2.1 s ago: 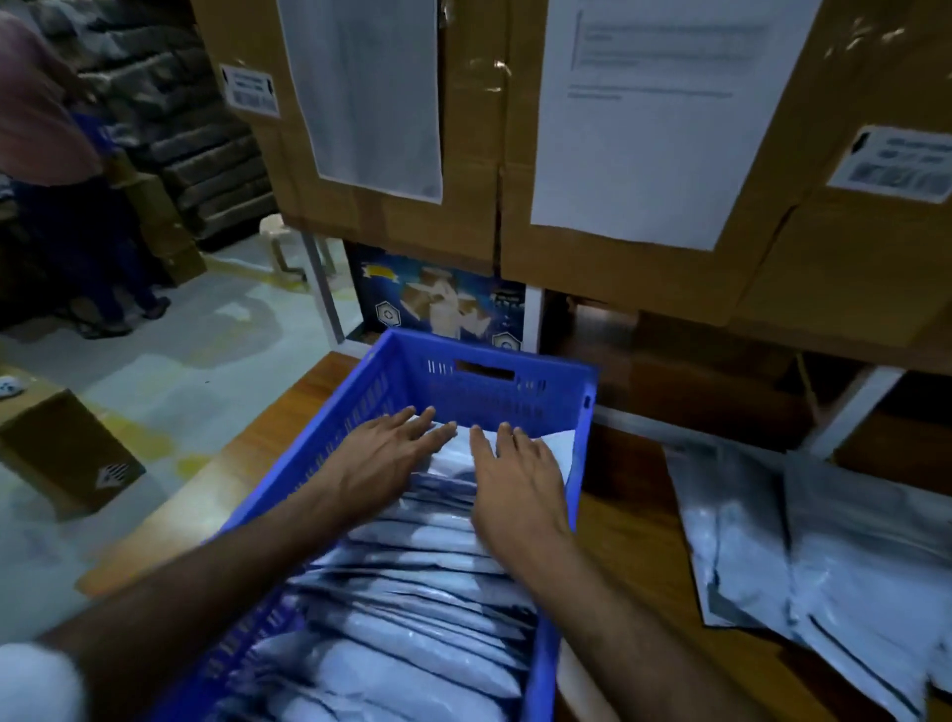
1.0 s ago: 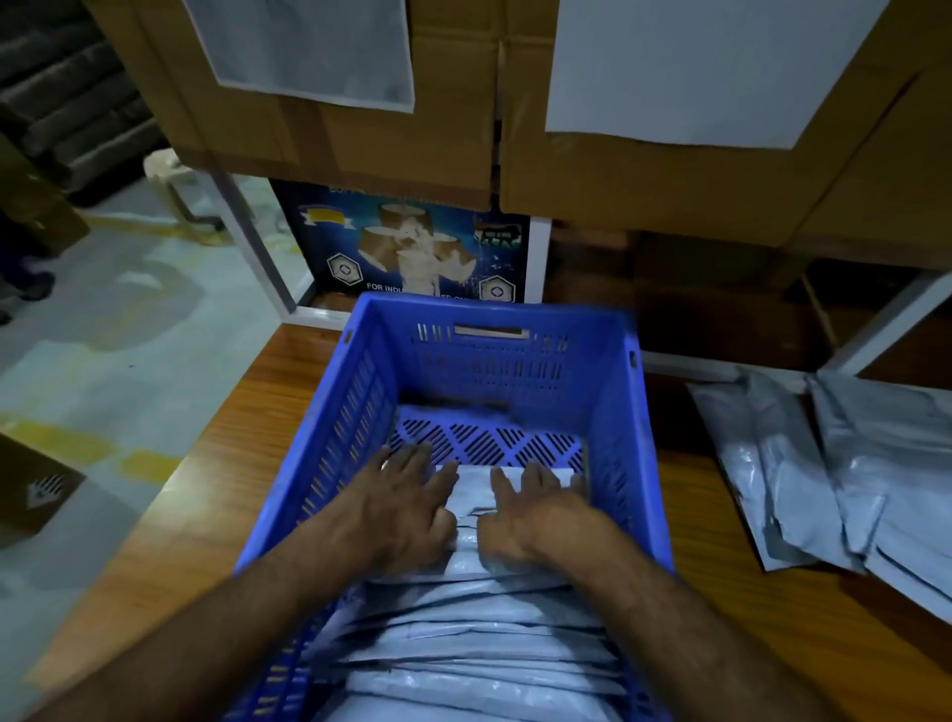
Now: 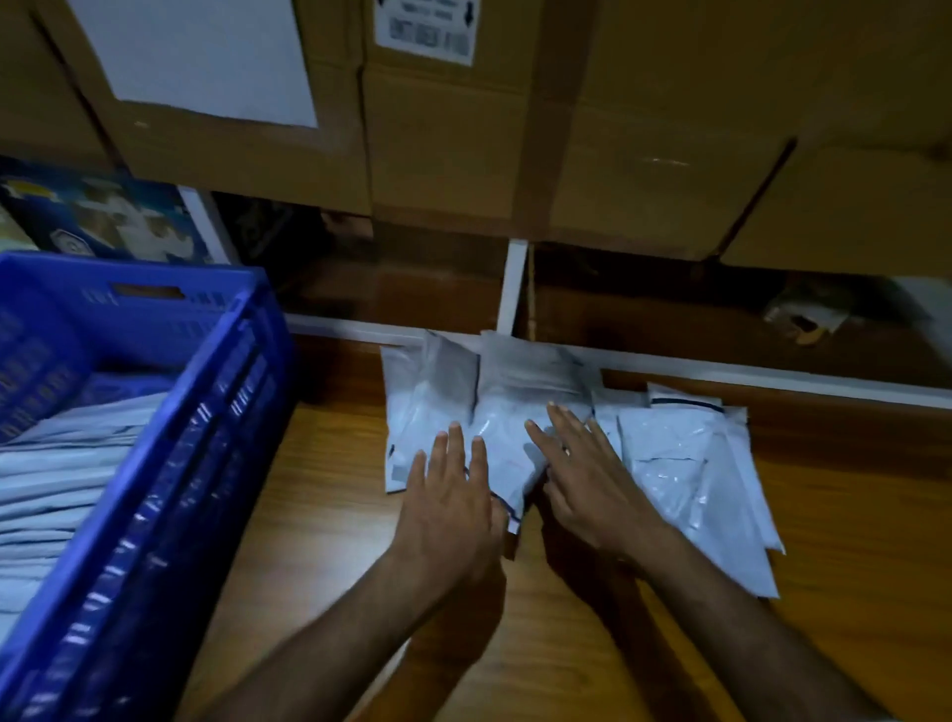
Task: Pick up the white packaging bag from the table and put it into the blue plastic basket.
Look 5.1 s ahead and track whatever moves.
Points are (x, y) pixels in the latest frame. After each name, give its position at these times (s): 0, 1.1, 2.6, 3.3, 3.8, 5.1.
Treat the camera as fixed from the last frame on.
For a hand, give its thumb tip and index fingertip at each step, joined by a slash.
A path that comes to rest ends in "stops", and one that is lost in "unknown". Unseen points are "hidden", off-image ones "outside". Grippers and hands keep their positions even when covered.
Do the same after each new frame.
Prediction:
white packaging bag: (513, 439) (470, 645) (462, 638) (461, 614) (453, 644) (449, 630)
left hand: (505, 489)/(478, 426) (420, 694)/(435, 607) (422, 635)/(419, 569) (441, 661)/(451, 587) (393, 662)/(455, 561) (466, 644)/(472, 574)
right hand: (552, 472)/(534, 418) (497, 699)/(493, 618) (475, 643)/(486, 578) (485, 686)/(497, 588) (499, 668)/(491, 569) (512, 625)/(524, 563)

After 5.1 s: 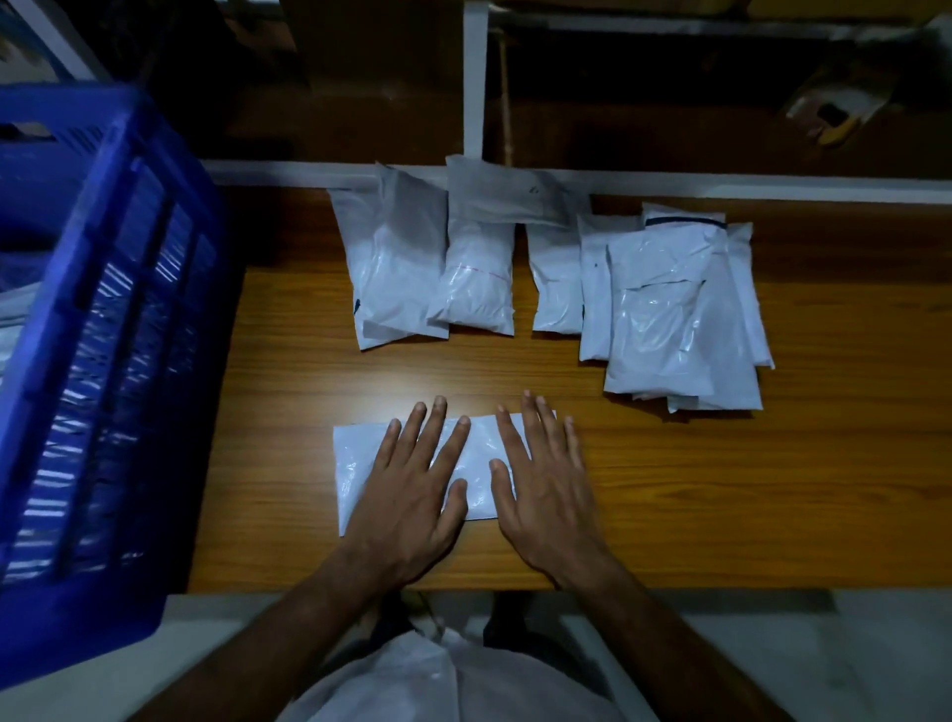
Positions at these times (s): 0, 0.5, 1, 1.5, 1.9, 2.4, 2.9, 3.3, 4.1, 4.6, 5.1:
white packaging bag: (439, 469) (452, 467) (412, 379) (91, 305) outside (55, 274) (32, 306) outside stops
white packaging bag: (479, 268) (479, 268) (479, 268) (479, 268) (479, 268) (479, 268) (479, 268) (479, 268) (479, 268) (476, 258) (458, 360)
left hand: (457, 479)/(457, 419) (434, 498)/(436, 435) (356, 419)/(393, 340) (9, 391)/(23, 273) outside (21, 314)/(63, 267) (1, 331)/(42, 294) outside (434, 299)/(400, 230) (486, 302)/(449, 252) (426, 423)/(432, 354)
right hand: (500, 459)/(509, 404) (479, 519)/(481, 438) (501, 423)/(464, 334) (219, 348)/(141, 247) outside (85, 302)/(100, 254) (25, 327)/(84, 290) outside (491, 294)/(484, 235) (529, 284)/(504, 239) (507, 384)/(480, 319)

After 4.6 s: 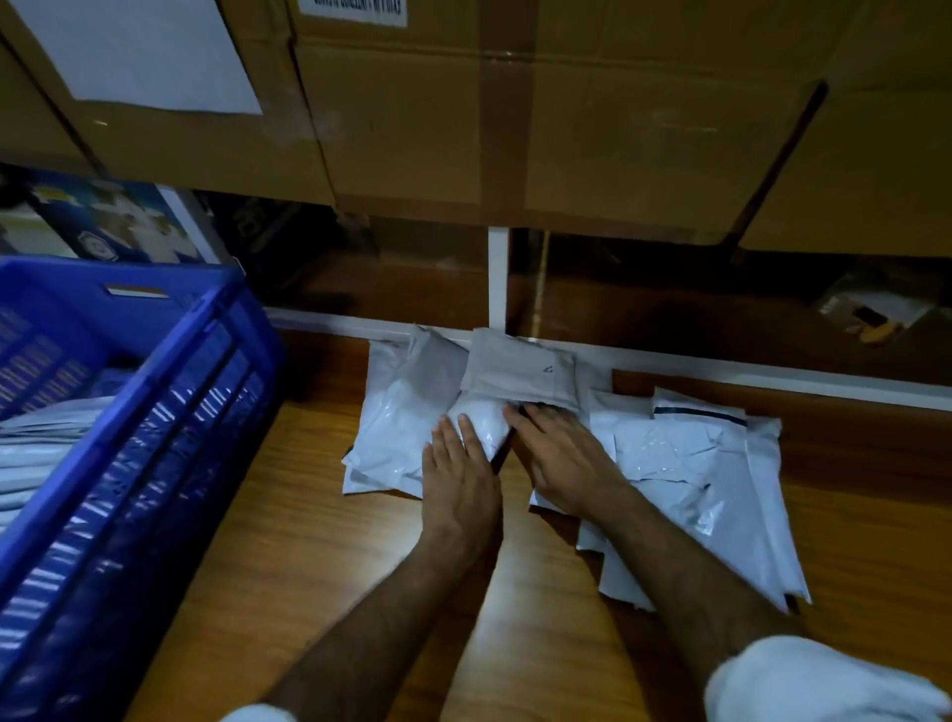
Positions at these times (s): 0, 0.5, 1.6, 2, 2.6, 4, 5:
white packaging bag: (483, 421) (435, 535) (412, 667) (411, 665) (407, 670) (388, 679) (407, 654)
left hand: (486, 467)/(456, 414) (384, 605)/(408, 526) (396, 663)/(407, 593) (396, 660)/(408, 596) (444, 667)/(461, 601) outside/(372, 619) (364, 648)/(379, 585)
right hand: (534, 453)/(515, 405) (484, 569)/(464, 494) (434, 672)/(455, 599) (439, 670)/(456, 595) (491, 671)/(511, 605) outside/(454, 605) (409, 667)/(422, 588)

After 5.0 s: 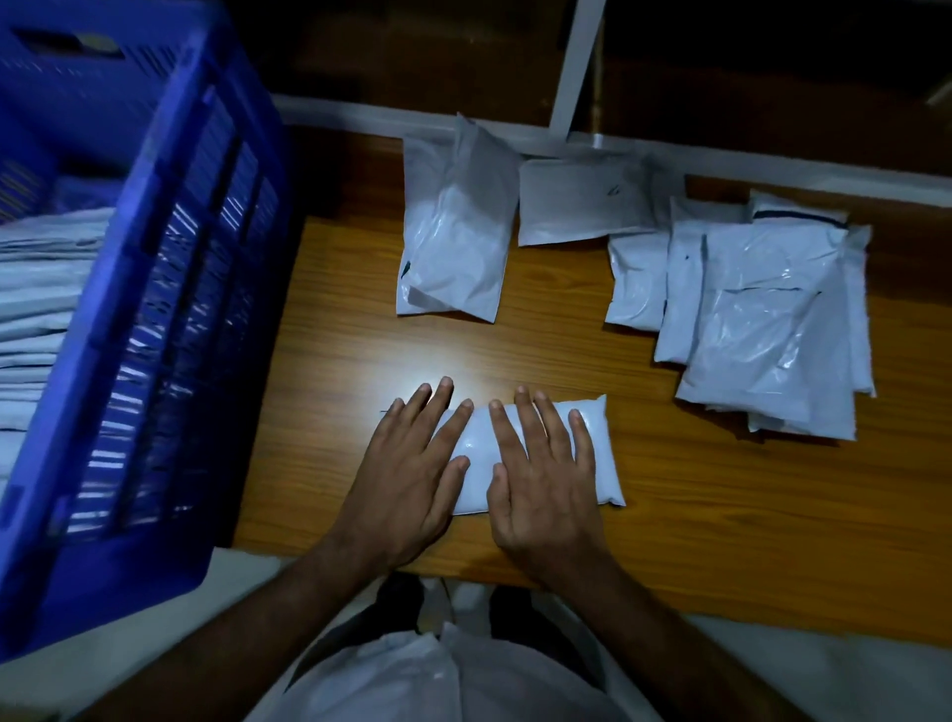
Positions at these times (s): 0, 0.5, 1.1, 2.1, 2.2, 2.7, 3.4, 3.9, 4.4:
white packaging bag: (498, 457) (497, 459) (502, 452) (24, 188) outside (135, 188) (132, 233) (53, 204) (53, 204)
left hand: (460, 453)/(462, 401) (513, 468)/(516, 407) (471, 500)/(470, 414) outside outside (77, 201)/(100, 138) (53, 233)/(95, 199) outside/(20, 152) (462, 267)/(418, 179)
right hand: (501, 466)/(504, 402) (564, 455)/(573, 400) (542, 506)/(549, 426) (144, 252)/(28, 109) (67, 235)/outside (135, 208)/(140, 137) (108, 261)/(145, 204) outside/(6, 43) (500, 238)/(490, 194)

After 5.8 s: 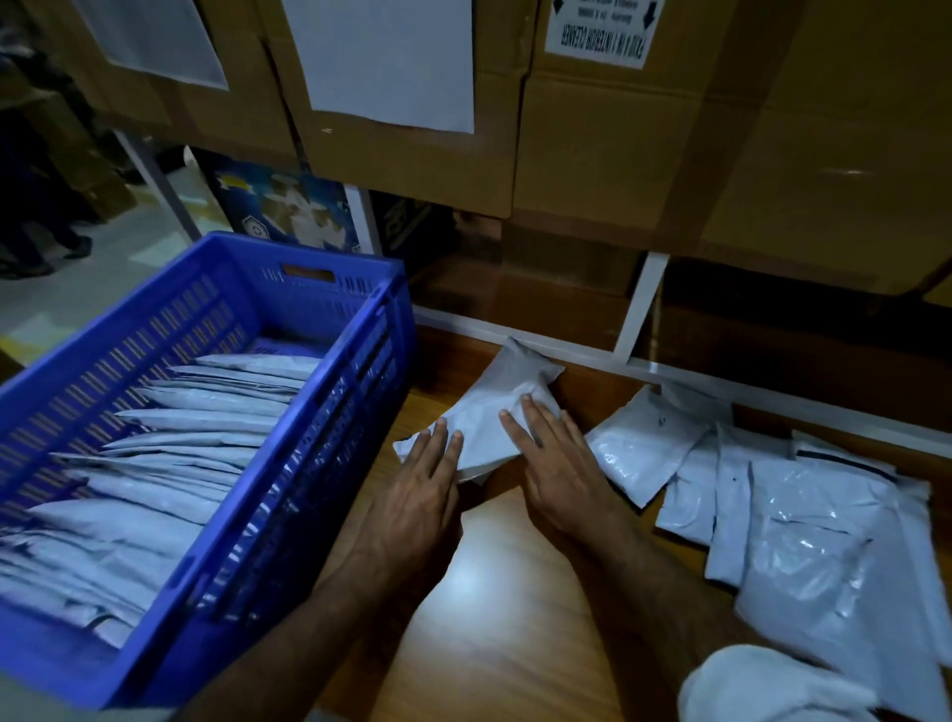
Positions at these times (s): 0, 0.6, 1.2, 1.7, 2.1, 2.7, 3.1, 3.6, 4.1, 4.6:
white packaging bag: (479, 427) (529, 650) (526, 673) (525, 677) (521, 669) (518, 669) (524, 665) (529, 660) (540, 645) (528, 672)
left hand: (458, 477)/(454, 420) (445, 681)/(480, 624) (515, 684)/(527, 611) (520, 675)/(526, 603) (522, 668)/(529, 597) (579, 699)/(587, 628) (499, 666)/(504, 597) (504, 678)/(504, 596) (500, 708)/(539, 621) (448, 664)/(548, 603)
right hand: (527, 467)/(510, 408) outside/(554, 644) (556, 707)/(576, 628) (561, 693)/(578, 625) (558, 682)/(574, 616) (617, 714)/(634, 645) (546, 687)/(564, 618) (543, 680)/(558, 613) outside/(589, 638) (608, 717)/(587, 610)

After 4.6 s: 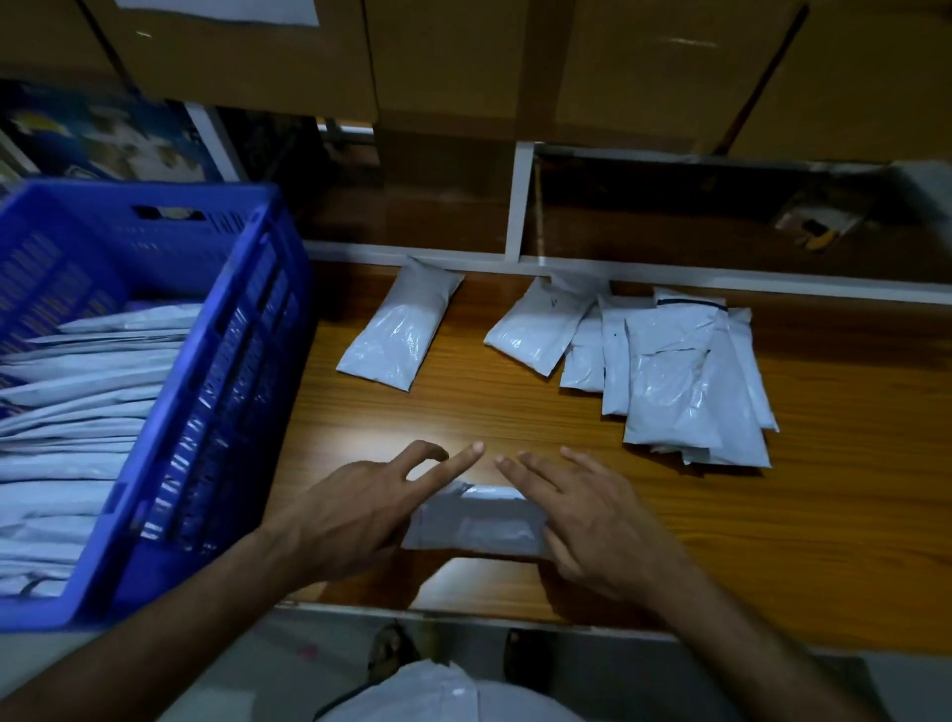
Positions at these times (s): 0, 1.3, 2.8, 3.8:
white packaging bag: (476, 521) (474, 502) (235, 290) (170, 304)
left hand: (405, 525)/(476, 443) (485, 516)/(489, 461) (180, 343)/(226, 278) (160, 320)/(182, 317)
right hand: (539, 520)/(511, 450) (527, 510)/(536, 459) (315, 340)/(278, 266) (173, 322)/(206, 300)

